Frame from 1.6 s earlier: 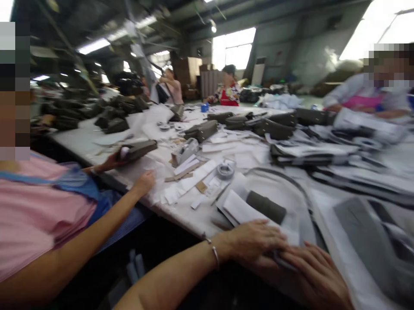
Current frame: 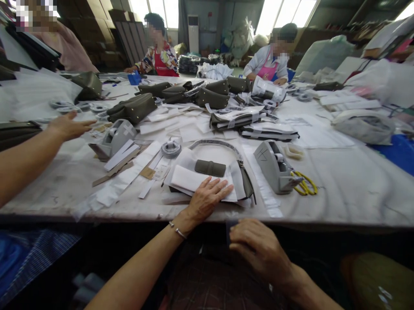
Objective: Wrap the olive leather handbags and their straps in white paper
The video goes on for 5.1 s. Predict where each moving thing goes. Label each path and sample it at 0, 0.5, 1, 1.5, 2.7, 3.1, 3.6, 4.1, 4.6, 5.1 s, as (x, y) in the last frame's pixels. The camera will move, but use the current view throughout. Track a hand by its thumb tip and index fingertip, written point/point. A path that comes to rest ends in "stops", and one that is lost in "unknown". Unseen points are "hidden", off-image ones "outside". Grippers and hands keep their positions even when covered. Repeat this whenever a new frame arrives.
translucent white paper strip: (232, 227) (232, 186) (231, 182) (229, 183) (230, 184) (234, 187) (233, 202) (234, 221) (231, 218) (231, 176)
left hand: (220, 196)/(232, 187) (220, 196)/(230, 187) (222, 195)/(231, 191) (222, 194)/(227, 193) (227, 194)/(227, 190) (227, 194)/(228, 193) (226, 195)/(227, 196) (227, 194)/(228, 195) (226, 195)/(228, 197) (228, 189)/(225, 193)
right hand: (234, 241)/(233, 240) (236, 200)/(227, 189) (238, 192)/(230, 188) (230, 191)/(230, 190) (231, 195)/(229, 189) (246, 227)/(234, 218) (239, 226)/(231, 215) (242, 219)/(230, 215) (237, 215)/(227, 218) (229, 181)/(232, 186)

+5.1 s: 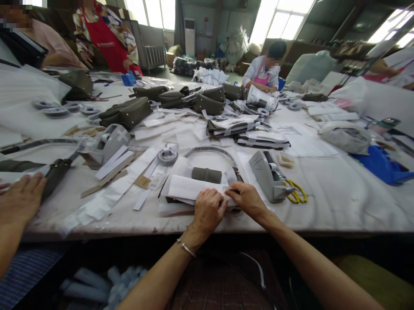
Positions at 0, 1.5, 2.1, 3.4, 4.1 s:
left hand: (225, 200)/(223, 204) (230, 204)/(229, 197) stops
right hand: (227, 191)/(230, 197) (284, 176)/(285, 182) (299, 191)/(302, 197) (223, 189)/(221, 185) (234, 184)/(234, 186)

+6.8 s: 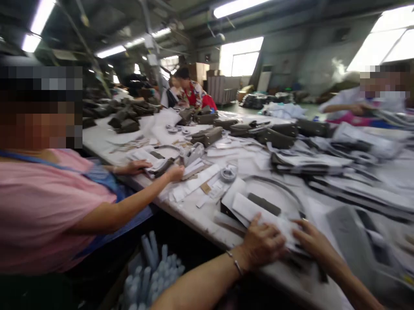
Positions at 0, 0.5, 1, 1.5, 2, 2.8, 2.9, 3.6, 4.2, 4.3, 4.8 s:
left hand: (292, 255)/(286, 243) (281, 244)/(285, 237) (246, 208)/(248, 202) (251, 197)/(252, 194) (251, 199)/(252, 198) (235, 220)/(244, 219) (239, 225)/(245, 221) (239, 225)/(246, 219) (239, 223)/(246, 216) (240, 220)/(247, 214) (242, 214)/(250, 209)

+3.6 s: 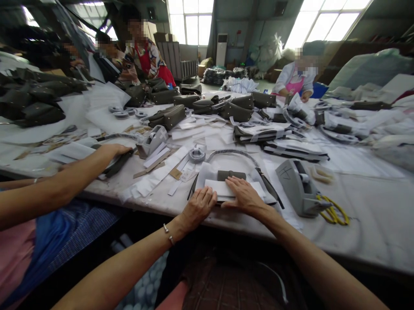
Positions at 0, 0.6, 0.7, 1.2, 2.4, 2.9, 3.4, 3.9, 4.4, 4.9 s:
translucent white paper strip: (285, 200) (285, 200) (285, 200) (285, 200) (285, 200) (285, 200) (285, 200) (285, 200) (285, 200) (282, 191)
left hand: (210, 201)/(216, 193) (210, 199)/(216, 191) (211, 196)/(216, 188) (212, 191)/(218, 183) (209, 202)/(213, 195) (211, 204)/(214, 196) (207, 201)/(214, 194) (204, 199)/(213, 193) stops
right hand: (222, 202)/(225, 181) (216, 204)/(217, 187) (217, 202)/(217, 186) (222, 191)/(220, 188) unknown

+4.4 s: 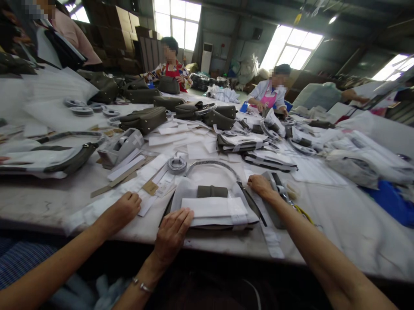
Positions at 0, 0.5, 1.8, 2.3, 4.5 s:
olive handbag with white padding: (212, 206) (212, 206) (212, 206) (212, 206) (218, 198)
translucent white paper strip: (268, 228) (275, 229) (163, 259) (184, 201) (206, 230)
left hand: (182, 222)/(194, 213) (183, 223)/(196, 213) (183, 225)/(191, 214) (181, 223)/(193, 211) (191, 215)/(203, 203)
right hand: (251, 183)/(250, 184) (270, 238)/(267, 233) (183, 203)/(188, 207) (195, 170)/(196, 172) (192, 230)/(193, 239)

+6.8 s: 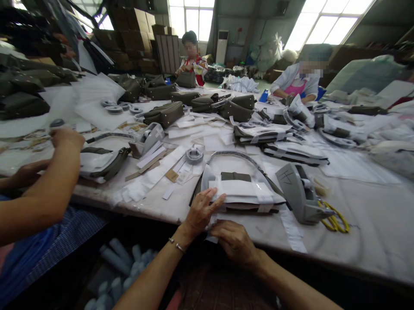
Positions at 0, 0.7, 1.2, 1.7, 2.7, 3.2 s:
translucent white paper strip: (213, 220) (218, 239) (218, 197) (218, 199) (217, 234) (222, 243)
left hand: (212, 204)/(224, 196) (212, 202)/(224, 195) (211, 202)/(219, 195) (212, 206)/(220, 197) (220, 206)/(221, 205) (221, 205)/(222, 204)
right hand: (218, 236)/(210, 237) (218, 253)/(220, 257) (222, 201)/(218, 200) (221, 205)/(220, 206) (221, 232)/(216, 228) (227, 234)/(221, 238)

